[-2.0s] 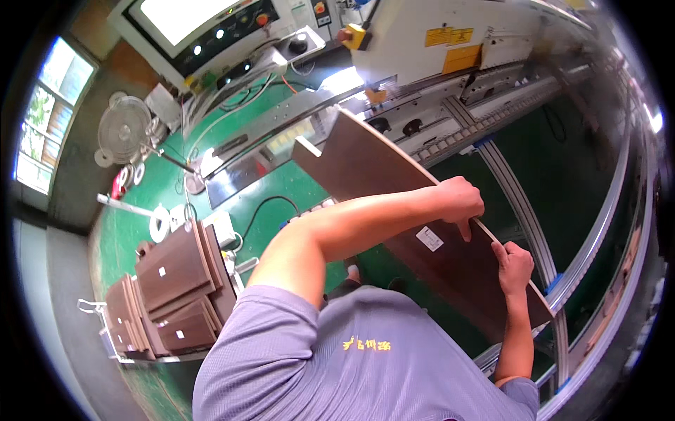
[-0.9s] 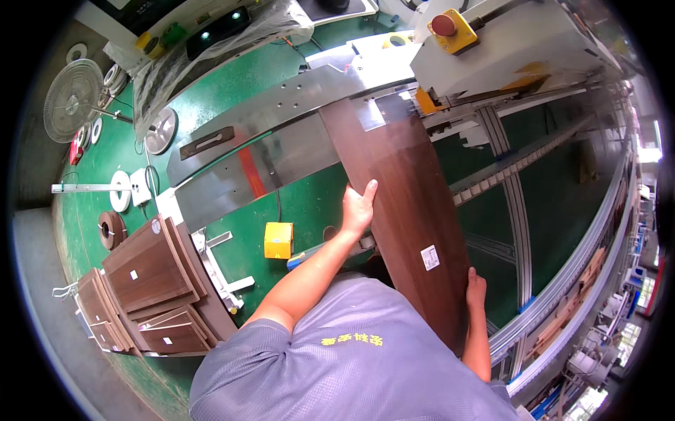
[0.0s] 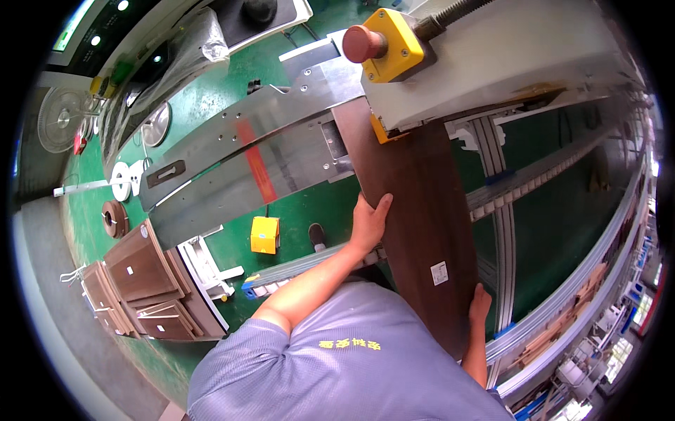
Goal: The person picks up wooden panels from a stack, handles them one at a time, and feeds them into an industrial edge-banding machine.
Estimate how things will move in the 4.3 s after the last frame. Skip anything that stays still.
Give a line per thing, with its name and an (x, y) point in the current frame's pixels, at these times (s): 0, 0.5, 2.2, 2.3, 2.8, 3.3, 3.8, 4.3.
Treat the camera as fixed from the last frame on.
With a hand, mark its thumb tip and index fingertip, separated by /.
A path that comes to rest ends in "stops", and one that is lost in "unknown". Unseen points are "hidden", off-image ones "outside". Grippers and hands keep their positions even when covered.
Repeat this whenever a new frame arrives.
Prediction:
notched brown wooden panel: (420, 232) (463, 217) hidden hidden hidden hidden hidden hidden
narrow brown wooden panel: (166, 327) (166, 327) (172, 328) (169, 318) (190, 328) (148, 312) (320, 274) (376, 246)
left hand: (390, 195)/(381, 184) (440, 177)/(427, 169) (204, 332)/(213, 337) (204, 321)/(209, 322) (213, 328)/(213, 324) (196, 303)/(187, 288) (258, 248)/(259, 214) (347, 228)/(335, 185)
right hand: (480, 283)/(474, 296) (510, 264)/(504, 274) (383, 274)/(389, 263) (373, 276)/(378, 264) (319, 292)/(322, 277) (233, 316)/(234, 277) (368, 335)/(374, 315) (416, 290)/(408, 276)

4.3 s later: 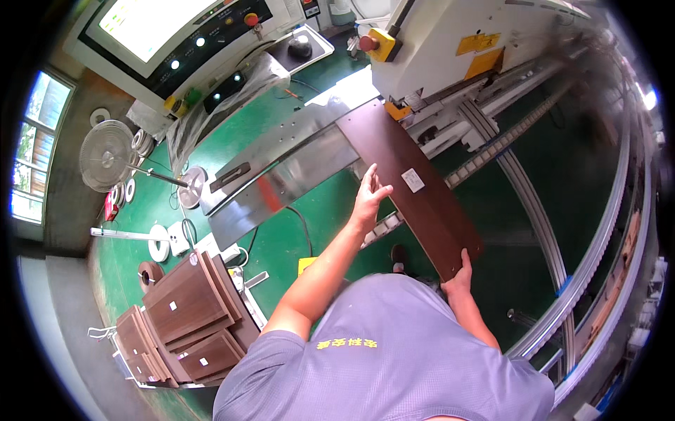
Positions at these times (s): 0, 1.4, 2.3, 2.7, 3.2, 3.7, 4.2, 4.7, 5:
narrow brown wooden panel: (415, 186) (519, 130) hidden hidden hidden hidden hidden hidden hidden
narrow brown wooden panel: (209, 358) (209, 358) (218, 363) (231, 348) (314, 277) (380, 220) (419, 181) (465, 150) (494, 154)
left hand: (389, 187)/(372, 166) (251, 339)/(236, 345) (261, 341)/(263, 339) (253, 351)/(257, 342) (273, 242)/(285, 234) (362, 190)/(360, 182) (389, 173)/(391, 162) (437, 134)/(438, 128) (345, 177)/(343, 170)
right hand: (464, 249)/(453, 243) (442, 252)/(443, 253) (284, 312)/(287, 301) (278, 295)/(279, 287) (460, 277)/(455, 268) (447, 278)/(442, 269) (474, 244)/(466, 241) (515, 200)/(508, 199) (494, 239)/(484, 243)

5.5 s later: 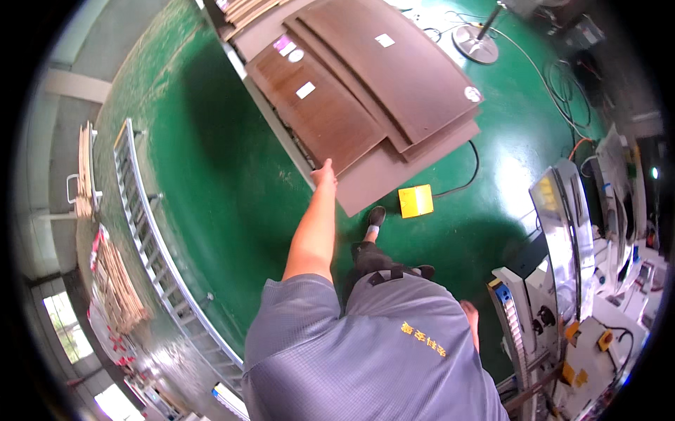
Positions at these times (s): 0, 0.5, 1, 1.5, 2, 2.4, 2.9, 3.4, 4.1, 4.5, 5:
brown panel with purple and round stickers: (314, 103) (308, 104) (331, 134) (411, 206) (371, 145) (310, 114) (303, 107) stops
large brown panel with round corner sticker: (392, 58) (392, 58) (392, 58) (392, 58) (392, 58) (392, 58) (392, 58) (381, 55) (381, 54) (410, 86) (509, 241)
left hand: (327, 157)/(323, 169) (328, 167)/(329, 177) (375, 213)/(388, 215) (358, 205)/(369, 208) (312, 149)/(323, 148) (302, 141)/(282, 135) (403, 141)/(399, 115) (407, 158)/(404, 131) (416, 168)/(411, 144) (356, 95)/(373, 96) (414, 227)/(427, 216)
right hand: (460, 304)/(461, 302) (417, 224)/(419, 216) (418, 189)/(413, 190) (507, 263)/(501, 259) (466, 203)/(455, 205) (360, 178)/(358, 178) (420, 203)/(418, 204) (438, 128)/(436, 138) (440, 132)/(442, 134) (487, 201)/(485, 192) (472, 349)/(471, 339)

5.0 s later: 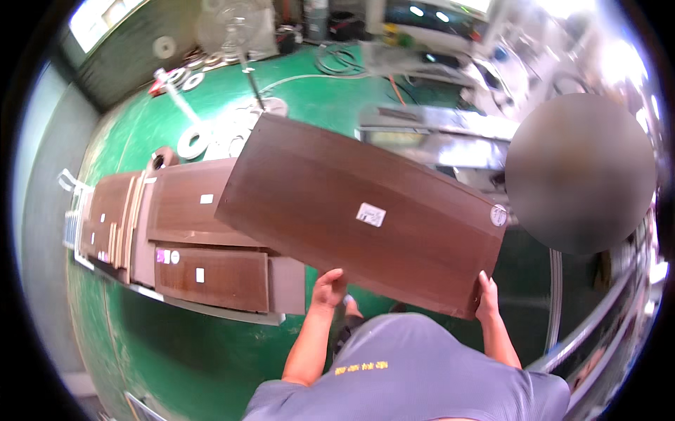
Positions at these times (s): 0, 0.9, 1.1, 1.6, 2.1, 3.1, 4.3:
brown panel with purple and round stickers: (210, 278) (210, 278) (210, 278) (210, 278) (210, 278) hidden (174, 272)
large brown panel with round corner sticker: (369, 213) (504, 235) (510, 232) (536, 231) (539, 271) (544, 212) hidden
left hand: (336, 272)/(338, 257) (454, 254)/(448, 229) (465, 258)/(465, 236) (507, 256)/(509, 238) (489, 253)/(490, 251) unknown
right hand: (482, 278)/(476, 273) (476, 346)/(468, 347) (485, 345)/(478, 345) (518, 333)/(508, 333) (535, 330)/(526, 326) (392, 256)/(393, 255) (299, 205)/(307, 210)

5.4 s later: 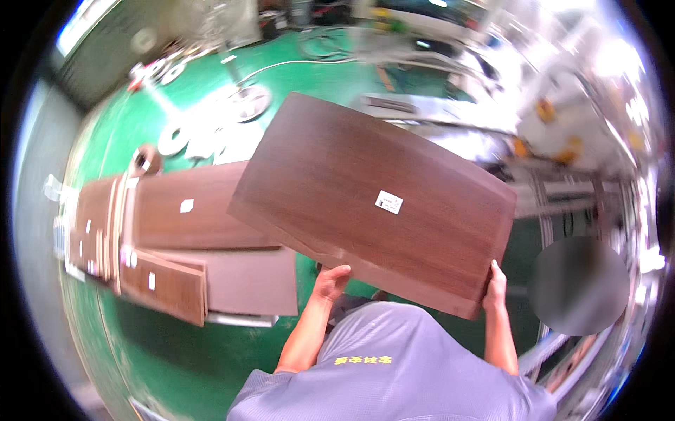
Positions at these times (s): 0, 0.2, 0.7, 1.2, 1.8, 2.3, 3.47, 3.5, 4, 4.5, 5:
large brown wooden panel: (380, 203) (446, 237) (487, 239) (519, 233) (594, 220) stops
large brown wooden panel: (192, 207) (192, 207) (192, 207) (192, 207) (192, 207) (202, 214) (255, 204) (264, 203) (458, 265) (477, 275) (488, 259)
left hand: (347, 268)/(347, 248) (393, 281)/(396, 261) (432, 251)/(434, 256) (477, 245)/(469, 260) (416, 250)/(413, 250) (248, 219)/(226, 216) (236, 253)/(240, 245) (245, 254)/(249, 245) (408, 297)/(412, 277) (413, 264)/(414, 250) (418, 243)/(418, 218)
right hand: (494, 263)/(484, 262) (500, 317)/(492, 313) (475, 328)/(471, 329) (508, 312)/(504, 310) (477, 322)/(473, 326) (328, 216)/(331, 216) (399, 240)/(394, 229) (414, 246)/(408, 233) (484, 361)/(473, 356) (445, 376)/(438, 377) (435, 368)/(426, 372)

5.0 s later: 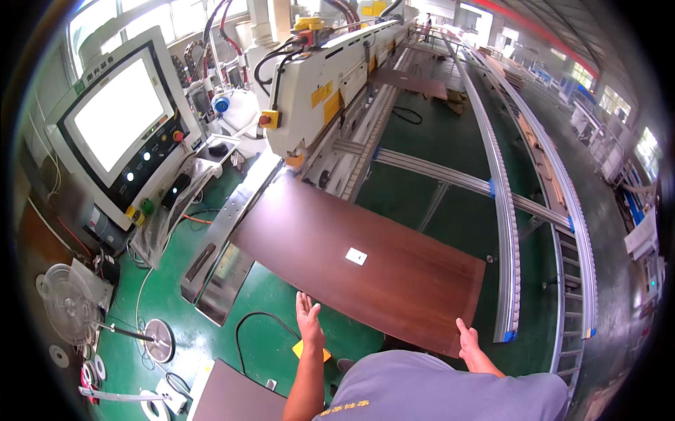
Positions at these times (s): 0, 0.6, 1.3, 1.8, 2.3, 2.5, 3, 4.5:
large brown wooden panel: (356, 259) (341, 230) (369, 180) (392, 169) (392, 169) (392, 169) hidden hidden
left hand: (318, 307)/(301, 292) (337, 291)/(318, 277) (367, 223)/(354, 213) (354, 291)/(353, 285) outside outside outside outside
right hand: (459, 320)/(462, 327) (468, 283)/(465, 288) (472, 230)/(468, 239) (443, 256)/(443, 263) (358, 330)/(352, 325) (351, 405)/(336, 400) outside outside

